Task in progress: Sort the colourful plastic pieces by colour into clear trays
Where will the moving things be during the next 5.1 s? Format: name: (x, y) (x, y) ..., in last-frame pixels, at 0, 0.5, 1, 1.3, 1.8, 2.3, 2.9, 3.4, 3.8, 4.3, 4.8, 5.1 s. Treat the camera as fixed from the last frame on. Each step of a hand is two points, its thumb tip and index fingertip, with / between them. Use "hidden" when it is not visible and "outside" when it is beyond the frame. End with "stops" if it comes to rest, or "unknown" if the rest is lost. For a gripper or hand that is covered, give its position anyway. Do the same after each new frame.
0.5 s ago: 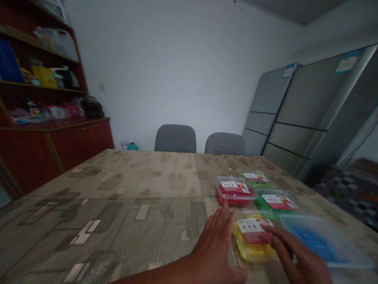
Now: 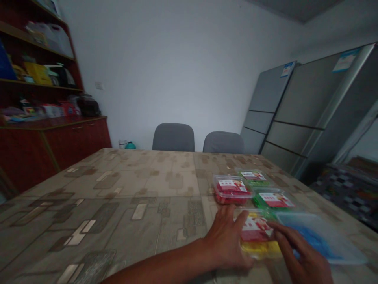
clear plastic tray: (258, 240) (229, 255) (104, 247) (68, 256) (39, 266) (28, 271) (54, 264) (13, 267) (61, 281) (105, 275) (90, 270) (84, 272)
clear lid with red and white label: (256, 227) (229, 243) (107, 235) (72, 245) (51, 249) (44, 251) (62, 250) (34, 244) (74, 265) (112, 264) (98, 258) (92, 261)
bunch of yellow plastic pieces: (259, 245) (228, 265) (102, 253) (66, 263) (29, 275) (19, 280) (49, 273) (7, 273) outside outside outside outside
left hand: (256, 276)/(248, 212) outside/(224, 220) (85, 280)/(102, 213) outside/(45, 224) outside/(35, 226) outside/(24, 226) outside/(13, 222) (41, 276)/outside outside/(48, 224) outside/(101, 232) (54, 270)/(68, 243) (60, 262)/(67, 243)
right hand: (277, 234)/(268, 226) (256, 238)/(249, 219) (131, 263)/(133, 214) (99, 265)/(101, 220) outside/(48, 258) (25, 282)/(41, 260) (78, 219)/(69, 222) (9, 273)/(18, 245) (85, 228)/(75, 233) (113, 233)/(116, 237) (80, 231)/(77, 237) (80, 230)/(73, 237)

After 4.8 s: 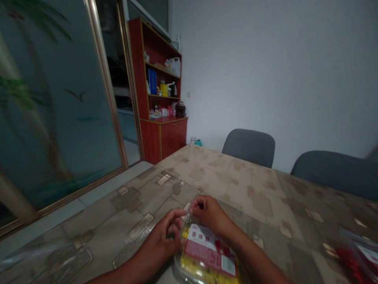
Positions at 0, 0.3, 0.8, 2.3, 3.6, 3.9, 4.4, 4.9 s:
clear plastic tray: (207, 257) (205, 257) (204, 256) (209, 264) (188, 182) (189, 186) (206, 191) (210, 179)
clear lid with red and white label: (208, 248) (202, 245) (203, 245) (258, 213) (174, 251) (141, 207) stops
bunch of yellow plastic pieces: (204, 268) (201, 267) (197, 264) (209, 265) (188, 178) (189, 185) (204, 201) (207, 209)
left hand: (191, 239)/(189, 217) (192, 234)/(188, 217) (190, 227)/(191, 209) (194, 236)/(185, 232) (173, 172)/(174, 166) (176, 176)/(176, 173) (188, 195)/(192, 196) (172, 201)/(177, 185)
right hand: (192, 211)/(191, 215) (193, 210)/(191, 214) (196, 207)/(195, 211) (252, 179)/(252, 181) (197, 220)/(198, 219) (205, 199)/(204, 198) (217, 193)/(214, 189) (226, 193)/(220, 201)

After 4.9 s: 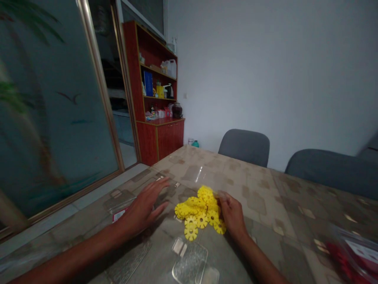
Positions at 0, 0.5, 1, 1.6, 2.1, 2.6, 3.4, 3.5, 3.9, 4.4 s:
clear plastic tray: (204, 180) (217, 171) (211, 175) stops
clear lid with red and white label: (120, 214) (131, 219) (123, 223) stops
clear tray of red pieces: (353, 262) (353, 262) (353, 262) (353, 262) (347, 268) outside outside outside outside outside
clear lid with red and white label: (360, 250) (360, 250) (360, 250) (360, 250) (352, 252) outside outside outside outside outside
left hand: (166, 204)/(171, 187) (144, 224)/(150, 198) (187, 246)/(190, 203) (223, 231)/(233, 212) (300, 247)/(290, 235) (226, 249)/(227, 246) (225, 252)/(224, 252) (226, 250)/(224, 251) (225, 247)/(225, 248) (219, 245)/(223, 241)
right hand: (220, 194)/(215, 201) (226, 181)/(226, 182) (226, 175)/(227, 174) outside/(377, 277) outside/(357, 274) unknown

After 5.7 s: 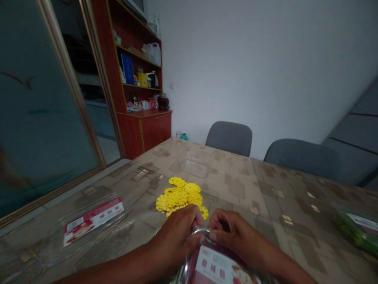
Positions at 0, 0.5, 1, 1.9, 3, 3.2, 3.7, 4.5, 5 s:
clear tray of red pieces: (216, 271) (208, 267) (205, 268) (201, 266) (204, 264) (209, 261) (219, 273) (222, 280) outside
clear lid with red and white label: (220, 267) (212, 262) (210, 264) (207, 262) (208, 260) (210, 255) (221, 268) (224, 275) outside
left hand: (197, 238)/(199, 233) (194, 236)/(197, 229) (195, 236)/(196, 231) (192, 232)/(193, 230) (198, 226)/(196, 227) (192, 216)/(190, 218) (199, 231)/(193, 232) (200, 238)/(200, 237) (207, 263)/(208, 252)
right hand: (210, 237)/(215, 237) (206, 238)/(207, 235) (207, 238)/(208, 236) (202, 237)/(220, 248) (226, 249)/(243, 256) (242, 261)/(252, 260) (250, 258)/(261, 261) (253, 259)/(258, 263) (249, 265)/(255, 270)

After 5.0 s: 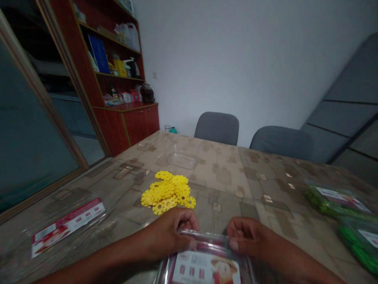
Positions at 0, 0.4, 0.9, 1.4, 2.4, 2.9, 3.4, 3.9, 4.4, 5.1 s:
clear tray of red pieces: (206, 271) (208, 270) (210, 273) (204, 276) (205, 272) (207, 277) outside outside outside outside
clear lid with red and white label: (207, 267) (209, 266) (212, 270) (205, 273) (207, 272) (208, 276) outside (196, 283) outside outside
left hand: (192, 249)/(193, 239) (199, 246)/(201, 242) (199, 249)/(207, 247) (195, 259)/(200, 251) outside/(189, 260) (198, 267)/(192, 254) outside/(179, 270) outside/(184, 272) (194, 257)/(183, 262) outside/(180, 268)
right hand: (230, 245)/(237, 248) (229, 243)/(233, 245) (219, 251)/(223, 248) (229, 273)/(229, 262) (217, 275)/(227, 256) (219, 256)/(229, 259) (206, 272)/(211, 268) (208, 280)/(211, 273) (190, 261)/(197, 259) (187, 268)/(195, 266)

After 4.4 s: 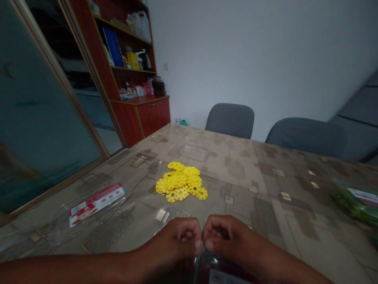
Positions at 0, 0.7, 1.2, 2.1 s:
left hand: (208, 246)/(196, 248) (209, 274)/(193, 253) (214, 272)/(196, 255) (209, 246)/(201, 258)
right hand: (204, 249)/(210, 248) (200, 254)/(208, 253) (201, 239)/(211, 251) (226, 241)/(232, 250)

